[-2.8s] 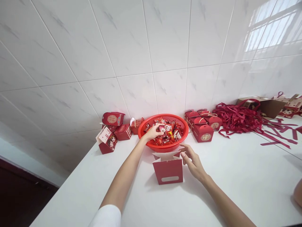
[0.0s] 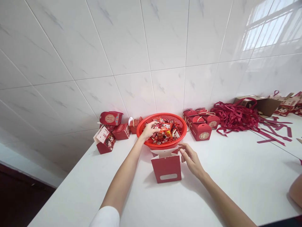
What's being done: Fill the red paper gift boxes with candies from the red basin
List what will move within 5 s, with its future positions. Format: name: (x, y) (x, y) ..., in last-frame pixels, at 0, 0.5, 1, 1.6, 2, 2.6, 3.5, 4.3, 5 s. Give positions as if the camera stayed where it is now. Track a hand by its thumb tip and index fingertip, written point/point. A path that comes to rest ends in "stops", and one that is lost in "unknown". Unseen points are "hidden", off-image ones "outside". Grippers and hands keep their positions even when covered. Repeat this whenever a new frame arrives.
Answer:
small pale wrapped candy: hidden hidden hidden hidden hidden hidden hidden (160, 131) (164, 146)
left hand: (162, 130)/(161, 125) (189, 143)/(186, 146) (171, 129)/(171, 133) (158, 142)/(159, 141) (158, 139)/(161, 138) (154, 146)/(157, 147) (162, 133)/(162, 132) (163, 131)/(163, 127) (166, 148)/(168, 145)
right hand: (181, 149)/(177, 146) (189, 139)/(180, 144) (187, 141)/(182, 141) (186, 142)/(183, 141) (187, 142)/(184, 141) (188, 142)/(184, 142) (187, 142)/(184, 144) (184, 144)/(183, 145) (183, 146)/(182, 147)

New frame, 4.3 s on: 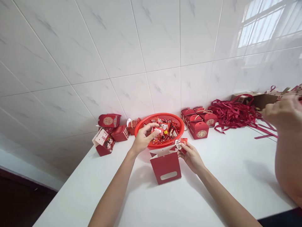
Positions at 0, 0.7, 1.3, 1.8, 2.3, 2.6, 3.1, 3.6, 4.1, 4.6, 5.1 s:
red candies with round white label: (181, 145) (181, 147) (180, 148) (180, 148) (184, 144) (182, 140) (168, 144) (175, 145) (171, 143) (164, 140) hidden
small pale wrapped candy: (156, 131) (159, 146) hidden hidden hidden hidden hidden hidden hidden hidden hidden
left hand: (159, 131)/(159, 127) (162, 147)/(163, 145) (157, 148)/(162, 143) (156, 148)/(161, 146) (155, 149)/(161, 148) (155, 155)/(159, 155) (156, 152)/(156, 147) (154, 150)/(150, 151) (153, 151)/(152, 145) stops
right hand: (181, 143)/(179, 144) (179, 145)/(178, 146) (180, 145)/(179, 146) (180, 145)/(178, 145) (184, 142)/(184, 143) (183, 138)/(182, 138) (167, 140)/(166, 141) (175, 142)/(174, 142) (173, 141)/(171, 139) (158, 139)/(159, 140) (161, 143)/(160, 139)

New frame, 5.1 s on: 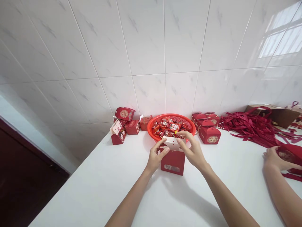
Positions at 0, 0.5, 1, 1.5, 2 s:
red gift box with window: (173, 159) (173, 160) (174, 161) (189, 152) (229, 124)
left hand: (169, 148)/(167, 139) (168, 146)/(167, 142) (166, 150)/(166, 144) (164, 150)/(163, 143) (171, 158)/(173, 160)
right hand: (178, 138)/(176, 135) (183, 149)/(180, 148) (181, 148)/(180, 147) (201, 142)/(200, 143) (237, 117)/(235, 118)

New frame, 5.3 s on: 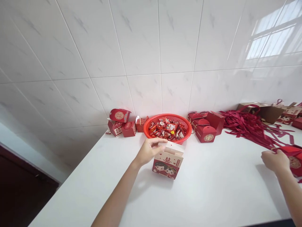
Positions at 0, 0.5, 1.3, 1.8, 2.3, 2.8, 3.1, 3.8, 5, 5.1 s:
cartoon couple gift box: (168, 161) (174, 167) stops
left hand: (166, 147)/(168, 142) (170, 155)/(173, 147) (173, 157)/(177, 151) (163, 132)/(165, 133) (165, 145)/(168, 142) (166, 144)/(170, 142) (169, 133)/(171, 132) (170, 142)/(172, 140) (169, 133)/(168, 135) (168, 140)/(167, 140)

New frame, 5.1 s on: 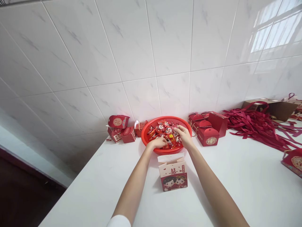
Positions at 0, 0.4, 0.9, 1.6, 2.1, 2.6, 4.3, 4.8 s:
handful of red wrapped candies: (177, 135) (177, 135) (176, 135) (173, 134) (173, 135) (171, 133) (177, 129) (178, 129)
left hand: (167, 145)/(166, 146) (164, 151)/(167, 151) (168, 133)/(168, 135) (168, 132)/(169, 132) (167, 139)/(167, 125) (171, 138)/(169, 132) (162, 129)/(161, 130) (165, 131)/(165, 130)
right hand: (173, 127)/(174, 130) (173, 128)/(174, 130) (174, 127)/(175, 130) (170, 131)/(173, 131) (169, 135)/(173, 136) (168, 134)/(169, 132) (172, 126)/(173, 126) (172, 126)/(172, 126)

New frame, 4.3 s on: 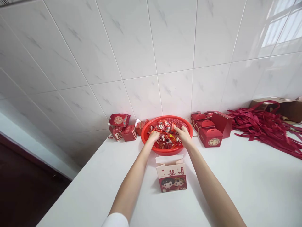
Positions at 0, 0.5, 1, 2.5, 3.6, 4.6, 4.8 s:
handful of red wrapped candies: (177, 129) (178, 129) (178, 129) (185, 127) (181, 124) (171, 146) (166, 147)
white snack packet: hidden hidden hidden hidden (159, 131) (154, 173) (154, 171)
left hand: (162, 128)/(162, 129) (165, 130)/(165, 129) (161, 128)/(161, 128) (173, 139)/(176, 137) (160, 128)/(159, 131) (157, 174)/(160, 175) (157, 172)/(158, 173)
right hand: (172, 126)/(173, 126) (173, 126)/(172, 126) (174, 125)/(176, 127) (185, 122)/(186, 122) (178, 125)/(177, 125) (166, 148)/(168, 153) (162, 149)/(164, 153)

